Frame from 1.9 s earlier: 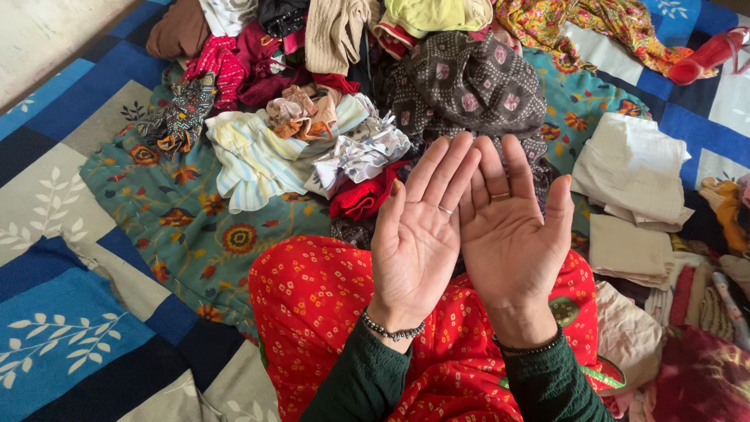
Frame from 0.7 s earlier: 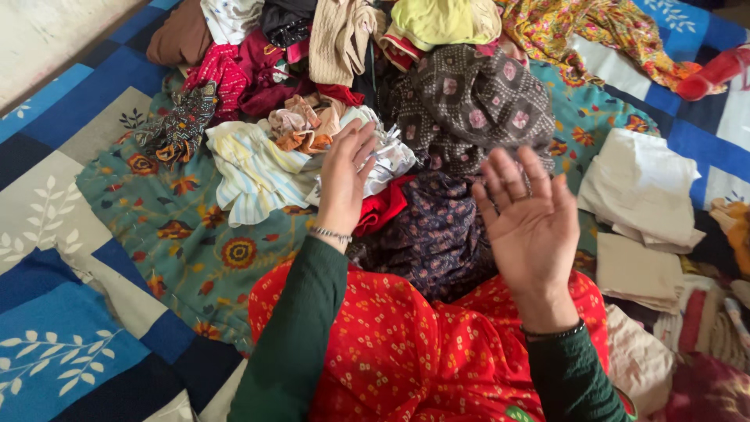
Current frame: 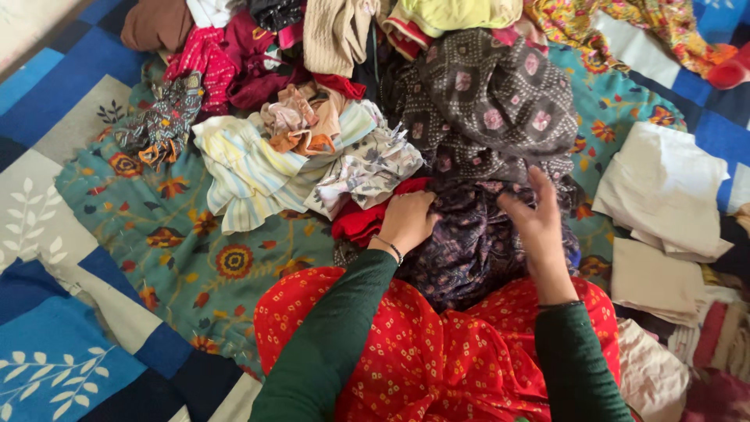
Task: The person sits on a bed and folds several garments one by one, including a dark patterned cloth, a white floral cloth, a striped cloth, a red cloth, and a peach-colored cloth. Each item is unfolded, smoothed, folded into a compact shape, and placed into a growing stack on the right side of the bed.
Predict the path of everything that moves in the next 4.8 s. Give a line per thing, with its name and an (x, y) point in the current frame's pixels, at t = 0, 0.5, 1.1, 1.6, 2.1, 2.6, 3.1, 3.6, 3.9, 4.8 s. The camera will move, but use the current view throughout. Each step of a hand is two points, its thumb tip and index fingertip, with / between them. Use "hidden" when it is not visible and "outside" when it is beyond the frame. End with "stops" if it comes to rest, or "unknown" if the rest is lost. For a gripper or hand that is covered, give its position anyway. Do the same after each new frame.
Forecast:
dark purple floral garment: (466, 244) (443, 233) (445, 218) (459, 222) (464, 235) (496, 318) outside (596, 328) (717, 224) (586, 162)
left hand: (438, 217)/(432, 203) (326, 120)/(345, 109) (369, 281)/(370, 256) (427, 187)/(408, 151) (360, 174)/(362, 163) (371, 168)/(365, 149) (455, 159)/(435, 102) (332, 127)/(339, 92) outside outside
right hand: (505, 200)/(533, 171) (540, 202)/(545, 186) (546, 207)/(578, 174) (555, 234)/(557, 227) (492, 244)/(518, 181) (464, 170)/(450, 120) (552, 182)/(545, 98) outside outside outside

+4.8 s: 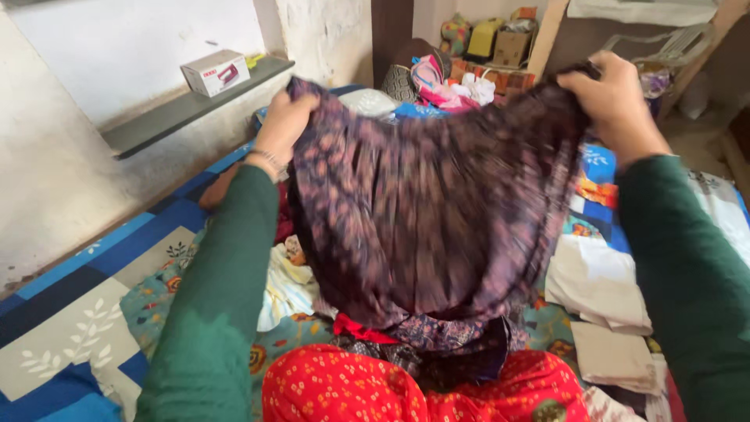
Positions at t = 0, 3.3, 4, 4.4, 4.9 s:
dark purple floral garment: (434, 217) (402, 191) (479, 203) (465, 177) (465, 293)
left hand: (315, 96)/(316, 91) outside (372, 133)/(385, 118) (362, 188)/(391, 190) (376, 200)/(401, 204)
right hand: (567, 80)/(576, 75) (435, 30)/(421, 6) (438, 77)/(430, 47) (495, 54)/(486, 23) (531, 113)/(514, 93)

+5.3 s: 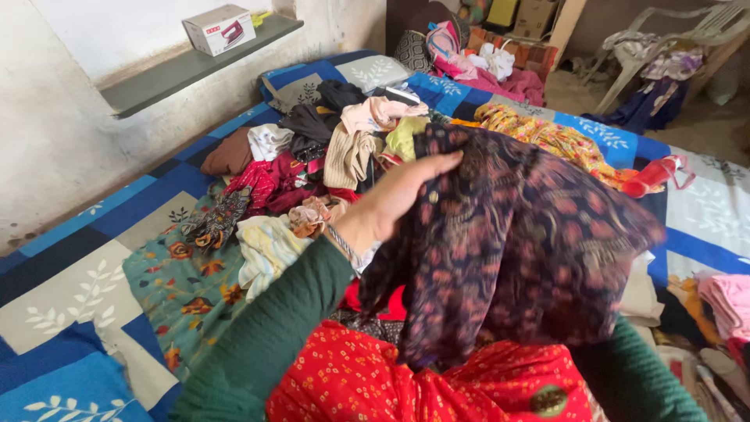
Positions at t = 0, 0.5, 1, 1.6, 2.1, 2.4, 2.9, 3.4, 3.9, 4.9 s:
dark purple floral garment: (510, 240) (466, 278) (474, 256) (479, 248) (488, 262) (521, 278) (641, 284) (543, 325) (611, 342) (627, 383)
left hand: (443, 165)/(461, 173) (436, 214)/(414, 205) (430, 218)/(399, 172) (407, 247)/(447, 244) (422, 248)/(460, 247) (468, 251)/(492, 261) (541, 282)/(550, 293) (480, 283)/(501, 295) (564, 297)/(589, 309) (591, 352)/(597, 357)
right hand: (545, 172)/(518, 157) (494, 240)/(470, 231) (485, 243)/(461, 235) (474, 257)/(457, 245) (538, 238)/(518, 239) (573, 276)/(536, 276) (684, 315)/(646, 287) (601, 322)/(552, 306) (665, 374)/(598, 348) (673, 416)/(653, 404)

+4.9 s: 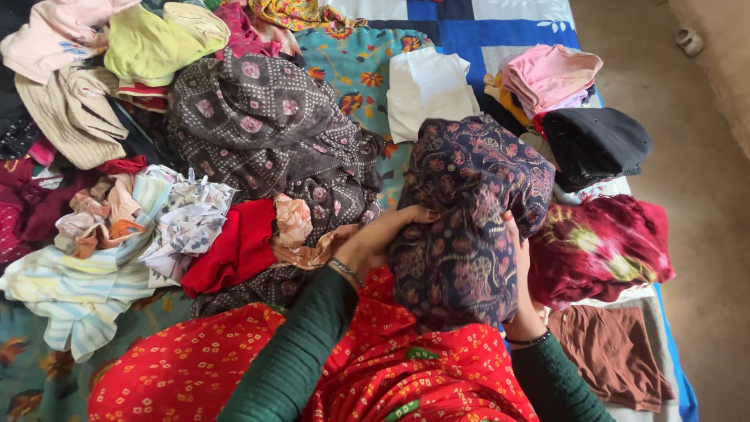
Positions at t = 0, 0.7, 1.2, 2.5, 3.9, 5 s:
dark purple floral garment: (469, 220) (512, 238) (619, 256) (591, 246) (524, 254) (524, 254)
white floral cloth: hidden hidden hidden hidden (179, 188) (233, 222)
left hand: (429, 215)/(441, 210) (444, 192)/(474, 204) (608, 248)/(595, 212) (566, 285)/(576, 233) (136, 205)/(150, 194) (176, 264)/(199, 238)
right hand: (513, 220)/(499, 215) (572, 243)/(546, 232) (623, 283)/(629, 272) (584, 236)/(596, 217) (265, 236)/(254, 227) (307, 167)/(278, 171)

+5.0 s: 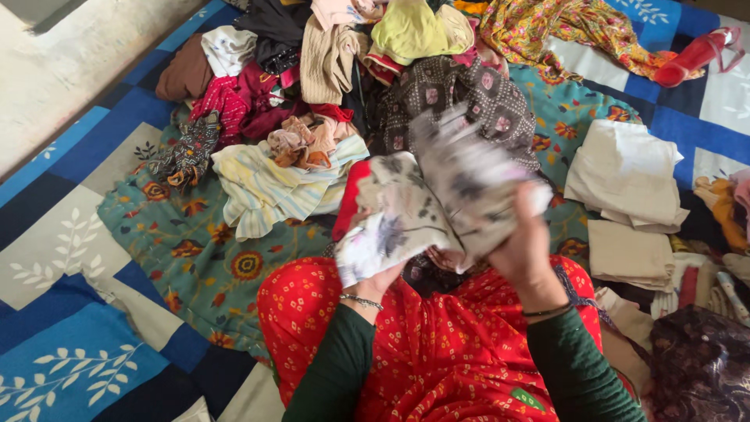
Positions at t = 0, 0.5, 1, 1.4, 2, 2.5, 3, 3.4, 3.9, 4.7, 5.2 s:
white floral cloth: (431, 199) (396, 180) (391, 142) (412, 231) (616, 256) (688, 271) outside outside outside outside outside
left hand: (366, 211)/(390, 200) (346, 185)/(374, 170) (337, 191)/(364, 173) (311, 196)/(335, 176) (604, 252)/(604, 211) (618, 257)/(627, 220) (667, 241)/(665, 220) (695, 255)/(695, 241) outside (460, 204)/(458, 186) (297, 187)/(253, 164)
right hand: (527, 183)/(494, 176) (541, 218)/(523, 235) (438, 218)/(397, 214) (543, 241)/(505, 224) (628, 249)/(577, 228) (677, 292)/(651, 274) outside outside (724, 286)/outside (468, 209)/(468, 182) (370, 230)/(367, 203)

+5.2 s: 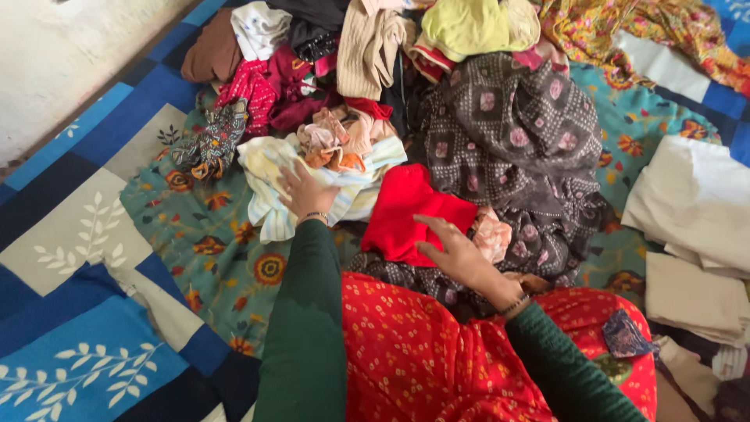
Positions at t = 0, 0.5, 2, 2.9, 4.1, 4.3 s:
pastel striped ruffled cloth: (307, 188) (381, 178) (603, 240) (484, 233) (489, 227) (532, 239)
left hand: (338, 186)/(294, 159) (402, 266)/(413, 244) (608, 323)/(561, 185) (487, 171)/(532, 115) (494, 118)/(539, 94) (522, 328)/(583, 335)
right hand: (418, 247)/(417, 216) (461, 217)/(432, 210) (649, 120)/(679, 152) (537, 228)/(554, 206) (535, 267)/(509, 254) (571, 258)/(549, 239)

